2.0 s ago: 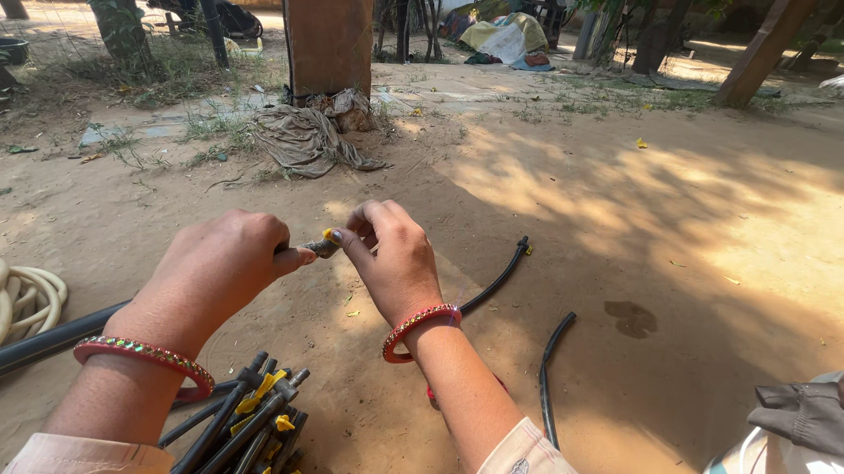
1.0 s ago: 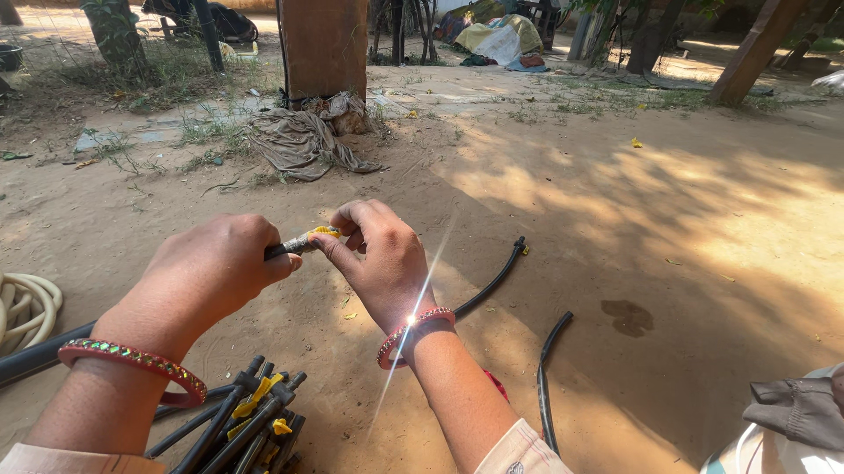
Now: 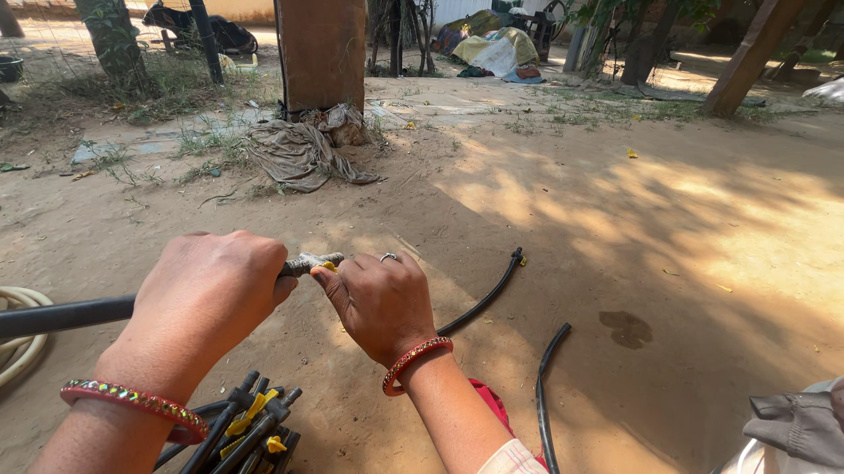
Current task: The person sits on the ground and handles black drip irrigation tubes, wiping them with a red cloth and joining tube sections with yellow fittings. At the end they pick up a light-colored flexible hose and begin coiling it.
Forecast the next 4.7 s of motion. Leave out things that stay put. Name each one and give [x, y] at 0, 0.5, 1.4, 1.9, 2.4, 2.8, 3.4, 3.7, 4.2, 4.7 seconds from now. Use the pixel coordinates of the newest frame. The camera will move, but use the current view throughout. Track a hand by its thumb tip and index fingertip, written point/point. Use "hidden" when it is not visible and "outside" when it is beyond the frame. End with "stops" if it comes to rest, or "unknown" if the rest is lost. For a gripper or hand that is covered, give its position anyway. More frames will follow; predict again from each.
black irrigation tube: [92, 312] [76, 326] [73, 362] [96, 353] [127, 355] [124, 345] [61, 421] outside outside [142, 466]
grey valve fitting with yellow handle: [319, 262] [320, 253] [319, 254] [323, 259] [337, 241] [331, 236] [265, 301] [228, 385] [244, 399] [244, 399]
left hand: [291, 286]/[260, 286] [296, 284]/[262, 283] [299, 286]/[278, 285] [300, 283]/[286, 285] [298, 270]/[286, 268] [300, 268]/[291, 258] [244, 318]/[234, 316] [208, 406]/[198, 405] [188, 460]/[169, 470] [247, 283]/[277, 290]
right hand: [316, 273]/[352, 294] [316, 259]/[347, 280] [309, 261]/[342, 275] [326, 264]/[353, 296] [364, 233]/[347, 280] [357, 229]/[335, 284] [359, 226]/[358, 268] [313, 261]/[326, 297] [296, 293]/[312, 314] [272, 278]/[291, 244]

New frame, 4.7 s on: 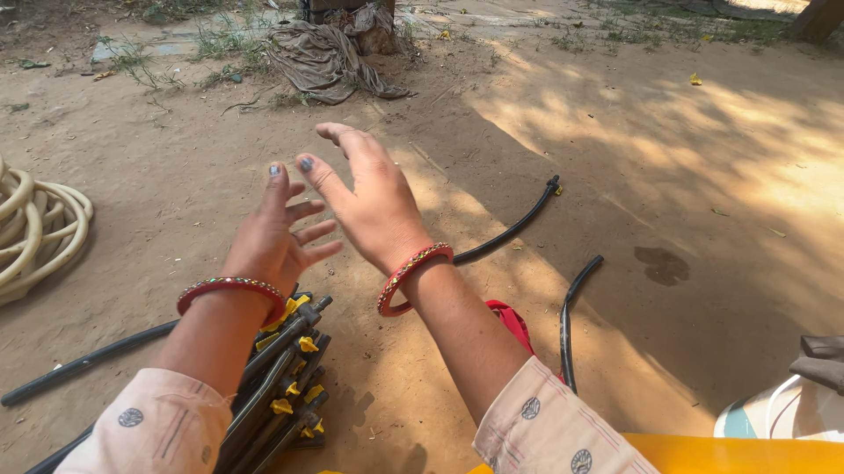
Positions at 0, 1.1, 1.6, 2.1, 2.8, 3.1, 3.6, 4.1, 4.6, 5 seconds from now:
left hand: [275, 172]/[305, 186] [230, 19]/[355, 41] [234, 15]/[379, 53] [221, 0]/[383, 47] outside/[367, 24] outside/[288, 38] outside [68, 150]/[41, 121] outside outside
right hand: [304, 162]/[324, 127] [361, 144]/[349, 154] [352, 147]/[349, 135] [351, 135]/[348, 128] [363, 114]/[368, 80] [308, 152]/[311, 117] [166, 196]/[71, 113] [176, 241]/[126, 205] [191, 246]/[161, 210] [206, 255]/[175, 219]

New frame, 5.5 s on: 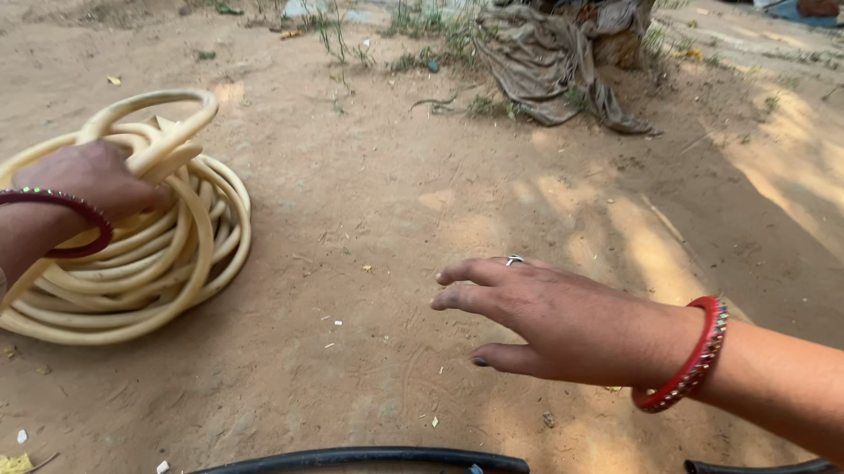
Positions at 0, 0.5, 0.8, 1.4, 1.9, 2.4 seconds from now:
cream flexible hose: [132, 224] [430, 190] [593, 367] outside outside [674, 374]
left hand: [169, 197]/[135, 197] outside outside/[660, 2] unknown
right hand: [485, 363]/[441, 304] [709, 444]/[637, 360] outside outside outside unknown

